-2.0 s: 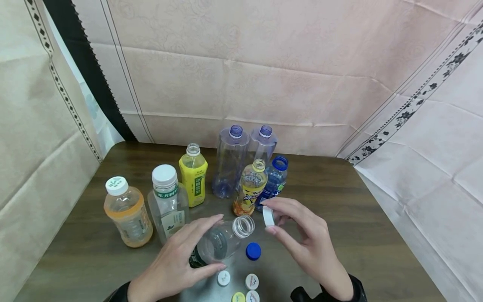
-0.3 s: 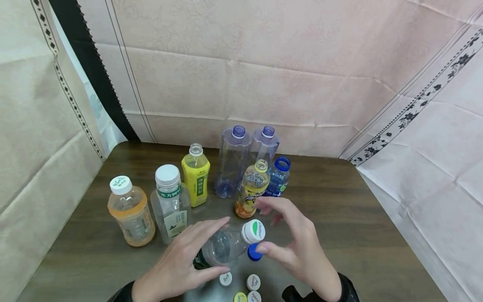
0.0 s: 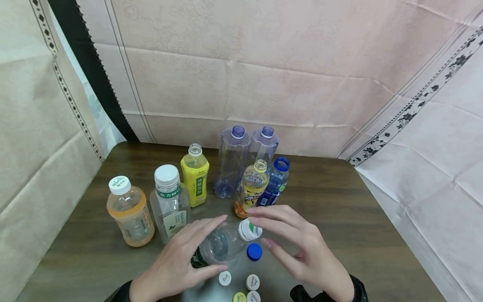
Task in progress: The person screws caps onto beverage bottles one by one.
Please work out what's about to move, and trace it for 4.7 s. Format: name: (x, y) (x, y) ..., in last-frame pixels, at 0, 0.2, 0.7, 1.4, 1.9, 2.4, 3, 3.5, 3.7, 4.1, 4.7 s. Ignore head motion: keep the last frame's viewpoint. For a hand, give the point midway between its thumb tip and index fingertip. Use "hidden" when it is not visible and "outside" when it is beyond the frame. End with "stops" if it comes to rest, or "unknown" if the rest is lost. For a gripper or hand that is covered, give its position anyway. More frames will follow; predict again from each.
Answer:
white cap with green logo: (250, 229) (252, 231) (253, 233) (253, 232) (256, 233) (258, 233) (256, 234) (256, 236) (256, 237) (255, 234) (244, 224)
right hand: (255, 231) (255, 234) (251, 234) (252, 230) (252, 230) (254, 231) (254, 235) (254, 237) (254, 238) (252, 232) (232, 236)

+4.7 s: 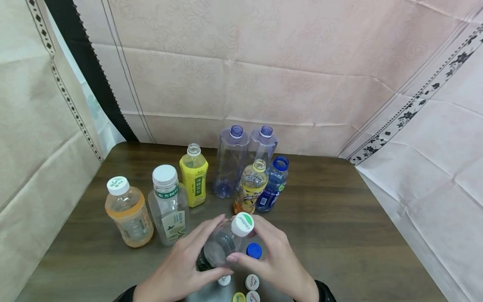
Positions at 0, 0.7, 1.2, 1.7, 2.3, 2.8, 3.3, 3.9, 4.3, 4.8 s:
clear water bottle with dark green label: (219, 247) (206, 208) (200, 208) stops
white cap with green logo: (242, 224) (211, 180) (205, 181) stops
bottle with bright yellow label: (194, 177) (194, 177) (194, 177) (194, 177) (188, 171) (193, 139) (281, 165) (213, 258) (212, 248) (208, 241)
left hand: (227, 240) (205, 250) (207, 252) (206, 257) (201, 257) (204, 260) (210, 256) (217, 253) (217, 248) (209, 241)
right hand: (231, 236) (205, 195) (212, 180) (191, 146) (185, 155) (214, 113) (308, 133) (227, 234) (227, 228) (232, 274)

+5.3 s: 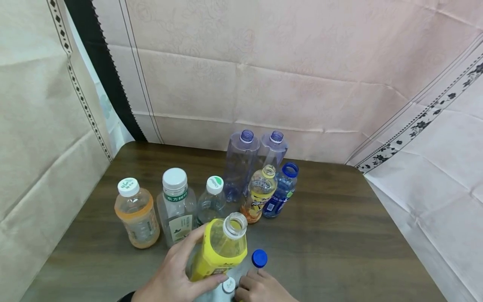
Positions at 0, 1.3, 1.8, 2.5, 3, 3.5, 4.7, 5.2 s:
bottle with bright yellow label: (220, 251) (220, 252) (218, 253) (223, 256) (230, 264) stops
white cap with dark print: hidden hidden hidden (285, 265) (275, 256) (277, 258) (280, 247) (252, 289)
left hand: (218, 248) (218, 251) (217, 252) (223, 257) (231, 263) (231, 262) (227, 260) (228, 259)

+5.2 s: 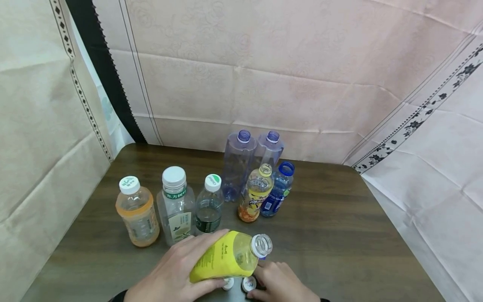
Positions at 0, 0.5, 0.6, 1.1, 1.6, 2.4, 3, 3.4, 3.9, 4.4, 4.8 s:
yellow cap: (273, 292) (273, 292) (273, 292) (275, 271) (286, 254) (273, 254) (274, 259) (282, 243) hidden hidden hidden
right hand: (246, 286) (260, 284) (264, 288) (266, 275) (274, 251) (265, 254) (267, 256) (272, 245) (235, 264) (224, 269) (218, 283)

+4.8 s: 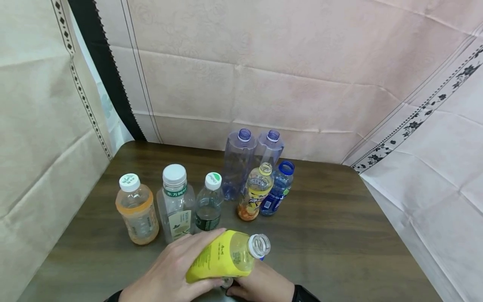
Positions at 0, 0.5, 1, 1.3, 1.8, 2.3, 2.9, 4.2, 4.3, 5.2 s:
white cap with gray-green print: (227, 283) (246, 265) (274, 239) (266, 248) (266, 247) (266, 250) (264, 245) (265, 247) (264, 247) (267, 253)
right hand: (217, 281) (226, 269) (268, 238) (264, 246) (261, 247) (263, 250) (264, 243) (270, 227) (269, 237) (264, 255)

